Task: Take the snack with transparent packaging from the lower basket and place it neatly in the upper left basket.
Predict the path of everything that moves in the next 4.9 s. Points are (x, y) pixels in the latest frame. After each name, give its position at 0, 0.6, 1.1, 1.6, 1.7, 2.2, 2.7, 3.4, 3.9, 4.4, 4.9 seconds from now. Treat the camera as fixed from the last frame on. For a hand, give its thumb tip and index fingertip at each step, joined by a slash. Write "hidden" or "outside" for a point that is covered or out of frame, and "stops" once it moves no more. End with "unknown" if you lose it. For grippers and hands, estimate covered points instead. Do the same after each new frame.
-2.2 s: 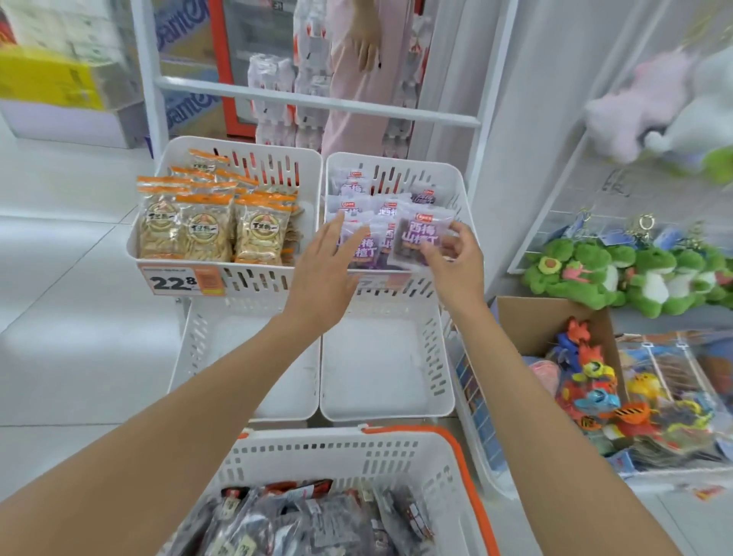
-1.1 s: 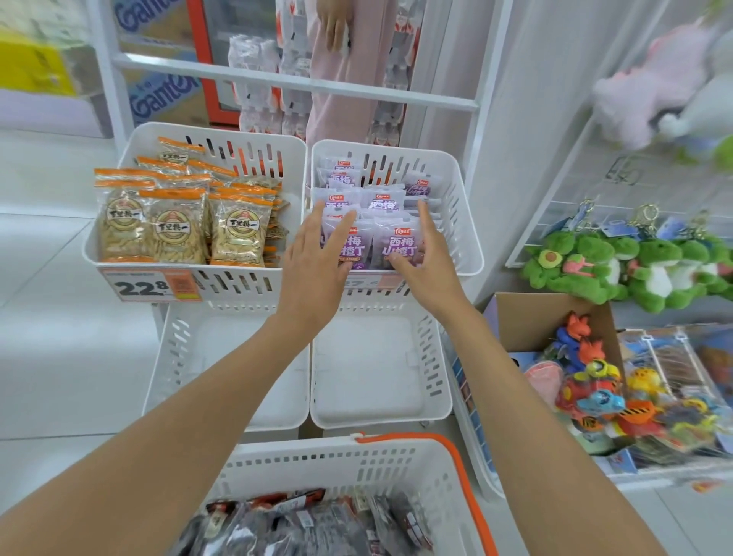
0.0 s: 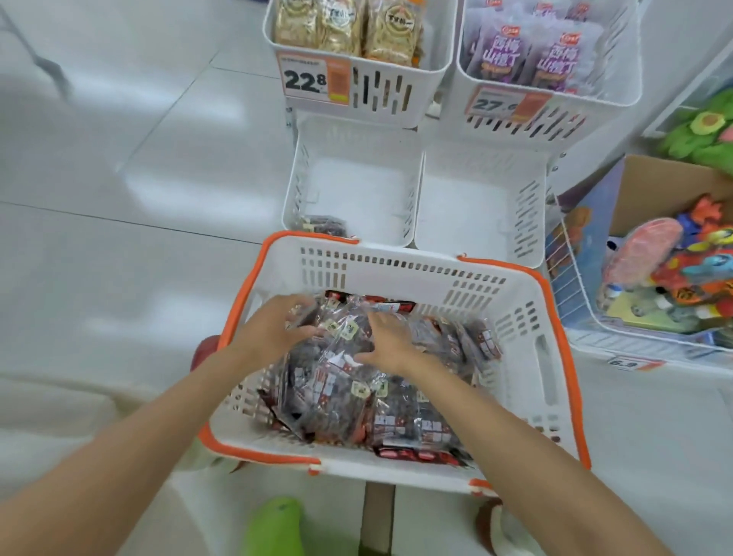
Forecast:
clear packet of dark snacks: (339, 338) (348, 328) (302, 319) (344, 315) (340, 297) (340, 239) (342, 171) (317, 219) (323, 212) stops
clear packet of dark snacks: (330, 395) (330, 395) (331, 393) (352, 307) (347, 288) (344, 229) (343, 166) (318, 208) (324, 203) stops
clear packet of dark snacks: hidden hidden hidden hidden hidden hidden hidden hidden hidden (342, 343) (354, 322)
left hand: (317, 328)/(315, 304) (348, 315)/(343, 311) (304, 305)/(307, 299) (360, 322)/(349, 295) (348, 313)/(338, 282) (320, 194)/(331, 213) (328, 185)/(323, 161) (310, 230)/(306, 195) (329, 221)/(333, 196) (318, 329)/(316, 306) (358, 322)/(351, 322)
right hand: (349, 355)/(365, 304) (366, 295)/(373, 285) (352, 373)/(354, 379) (337, 289)/(339, 266) (350, 288)/(362, 248) (354, 232)/(366, 221) (351, 182)/(359, 162) (328, 234)/(328, 206) (354, 228)/(355, 197) (357, 352)/(368, 304) (411, 322)/(415, 287)

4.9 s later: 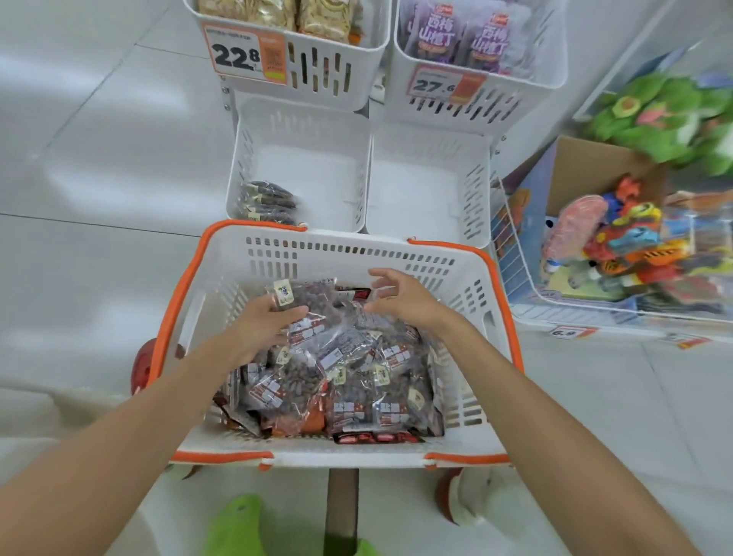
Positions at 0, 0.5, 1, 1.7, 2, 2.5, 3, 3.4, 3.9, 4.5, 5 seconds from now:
clear packet of dark snacks: (307, 312) (268, 312) (279, 302) (285, 295) (308, 286) (296, 188) (270, 179) stops
clear packet of dark snacks: hidden (347, 320) (355, 320) (340, 272) (315, 274) (300, 176) (271, 168) stops
clear packet of dark snacks: hidden hidden hidden hidden hidden hidden hidden hidden hidden (335, 343) (345, 298)
left hand: (309, 311)/(302, 312) (268, 308)/(269, 304) (282, 297)/(280, 295) (292, 286)/(291, 294) (324, 289)/(317, 281) (297, 197)/(282, 174) (265, 191)/(230, 161) (255, 163)/(250, 165) (256, 172)/(246, 173) (268, 265)/(263, 245) (322, 311)/(308, 274)
right hand: (363, 308)/(366, 273) (368, 315)/(358, 313) (369, 304)/(362, 306) (360, 259)/(352, 264) (322, 266)/(338, 235) (300, 185)/(306, 162) (278, 182)/(285, 164) (283, 187)/(280, 173) (270, 191)/(282, 164) (321, 304)/(327, 270) (365, 280)/(380, 307)

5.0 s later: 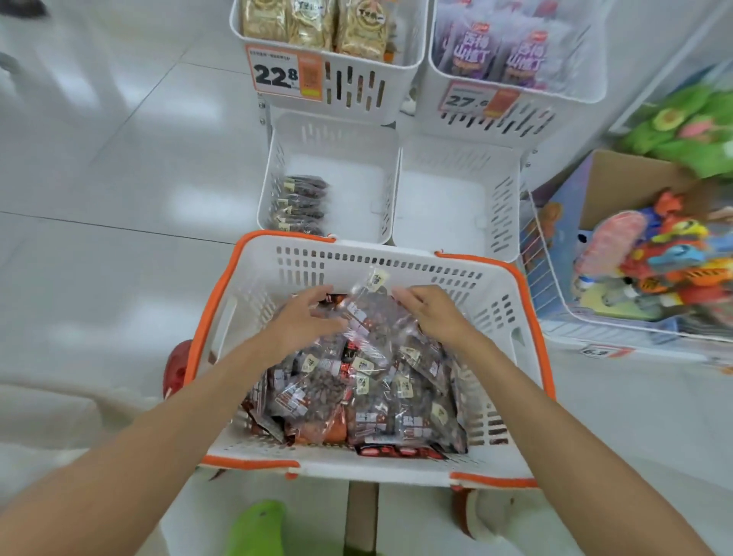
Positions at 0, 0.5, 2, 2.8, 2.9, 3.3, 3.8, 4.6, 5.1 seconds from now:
clear packet of dark snacks: (372, 310) (346, 309) (328, 188) (303, 171) stops
clear packet of dark snacks: (424, 358) (421, 358) (337, 179) (304, 161) stops
clear packet of dark snacks: hidden hidden (370, 336) (370, 336) (370, 336) (370, 336) (376, 351) (319, 330) (337, 321)
clear packet of dark snacks: hidden hidden (373, 405) (373, 405) (373, 405) (373, 405) (373, 405) (373, 401) (346, 311)
left hand: (348, 322)/(335, 284) (355, 343)/(338, 311) (326, 209)/(312, 174) (300, 187)/(266, 149) (302, 182)/(268, 151) (315, 224)/(309, 208) (312, 331)/(308, 313) (331, 332)/(321, 327) (350, 340)/(341, 307)
right hand: (392, 292)/(407, 320) (409, 380)/(417, 346) (339, 192)/(350, 170) (308, 179)/(313, 159) (311, 178)/(322, 154) (347, 217)/(347, 192) (374, 368)/(392, 323) (378, 400)/(371, 382) (344, 307)/(341, 290)

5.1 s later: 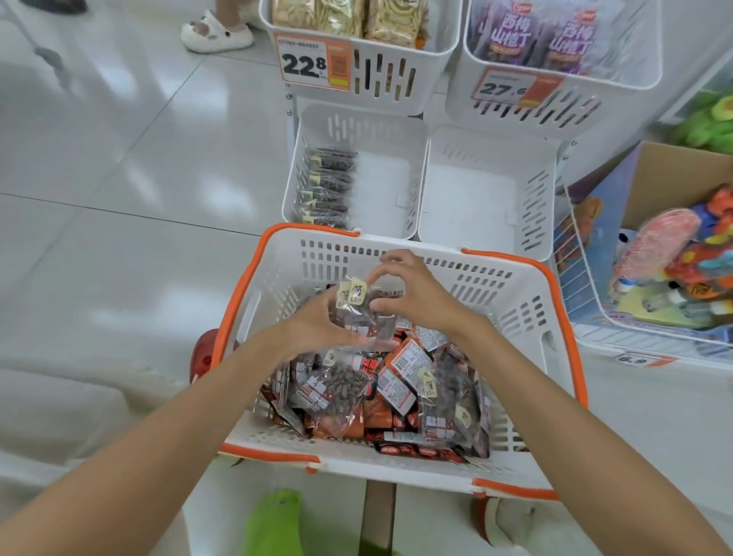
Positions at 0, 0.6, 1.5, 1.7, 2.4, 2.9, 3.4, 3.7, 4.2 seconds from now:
clear packet of dark snacks: (361, 318) (377, 182) (355, 226) (369, 230) stops
clear packet of dark snacks: (370, 307) (390, 176) (362, 219) (367, 221) stops
clear packet of dark snacks: (329, 387) (329, 387) (329, 387) (329, 387) (338, 382) (369, 347) (363, 340) (371, 327) (370, 255)
clear packet of dark snacks: hidden hidden hidden hidden hidden (439, 382) (397, 348) (380, 316) (379, 244)
left hand: (373, 337)/(364, 303) (359, 208)/(346, 162) (333, 212)/(334, 199) (338, 218)/(338, 207) (326, 344)/(319, 309) (374, 356)/(370, 341) (376, 333)/(355, 316) (380, 345)/(364, 309) (378, 270)/(370, 226)
right hand: (368, 304)/(366, 287) (390, 182)/(393, 162) (360, 230)/(367, 216) (373, 226)/(374, 205) (352, 389)/(359, 372) (431, 402)/(429, 357) (390, 345)/(393, 334) (362, 319)/(361, 291) (371, 257)/(366, 235)

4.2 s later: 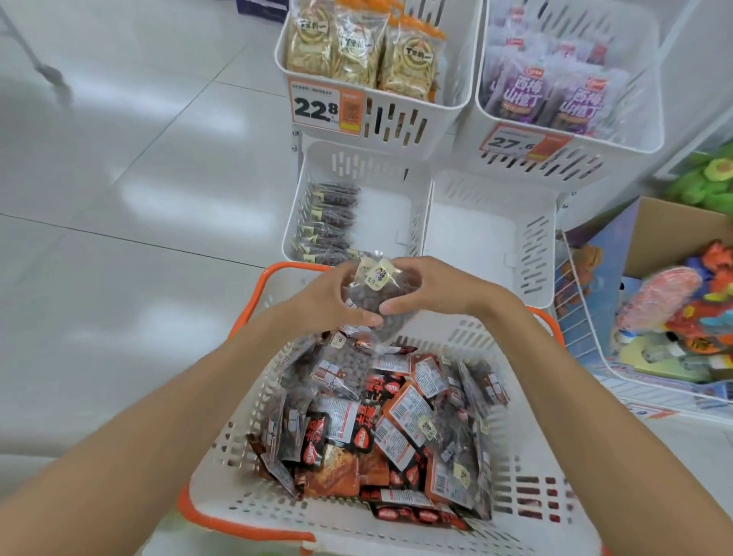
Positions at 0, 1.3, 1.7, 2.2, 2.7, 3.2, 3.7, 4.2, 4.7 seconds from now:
clear packet of dark snacks: (376, 304) (372, 247) stops
clear packet of dark snacks: (385, 292) (372, 237) stops
clear packet of dark snacks: (341, 365) (341, 365) (341, 365) (341, 365) (330, 368) (347, 370) (384, 379) (363, 368) (376, 345)
clear packet of dark snacks: hidden hidden hidden hidden hidden hidden (473, 392) (458, 376) (421, 323)
left hand: (383, 320)/(375, 271) (326, 261)/(336, 213) (340, 247)/(335, 213) (363, 270)/(358, 253) (309, 374)/(304, 343) (355, 398)/(336, 338) (387, 404)/(387, 371) (368, 381)/(367, 360) (363, 330)/(379, 334)
right hand: (377, 307)/(372, 282) (366, 248)/(366, 232) (362, 246)/(375, 220) (392, 273)/(389, 258) (337, 384)/(346, 351) (362, 383)/(370, 359) (452, 422)/(481, 369) (465, 360)/(455, 352) (427, 329)/(417, 310)

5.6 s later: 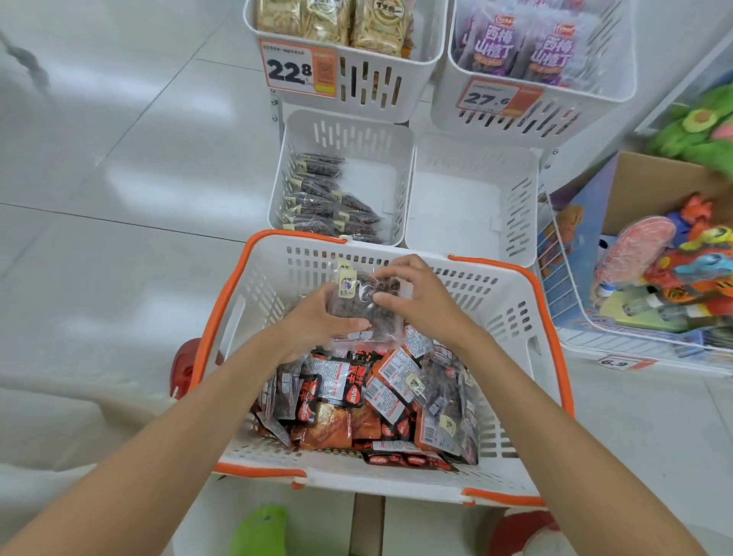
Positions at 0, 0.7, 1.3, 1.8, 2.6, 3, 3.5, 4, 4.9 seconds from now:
clear packet of dark snacks: (364, 310) (375, 173) (353, 199) (355, 197) (360, 194) stops
clear packet of dark snacks: (371, 297) (385, 162) (357, 184) (353, 184) (361, 184) stops
clear packet of dark snacks: hidden hidden hidden hidden hidden (433, 380) (436, 385) (368, 357) (370, 274)
clear packet of dark snacks: hidden hidden hidden hidden hidden (447, 427) (447, 427) (444, 424) (381, 263)
left hand: (371, 322)/(354, 302) (340, 202)/(335, 157) (331, 208)/(319, 177) (331, 209)/(315, 176) (343, 216)/(335, 189) (331, 315)/(324, 289) (402, 368)/(393, 334) (361, 373)/(354, 341) (364, 282)/(370, 259)
right hand: (373, 295)/(369, 277) (373, 187)/(389, 154) (349, 203)/(357, 181) (358, 211)/(352, 181) (356, 213)/(363, 179) (436, 333)/(437, 312) (462, 377)/(457, 345) (438, 435)/(440, 381) (378, 282)/(379, 235)

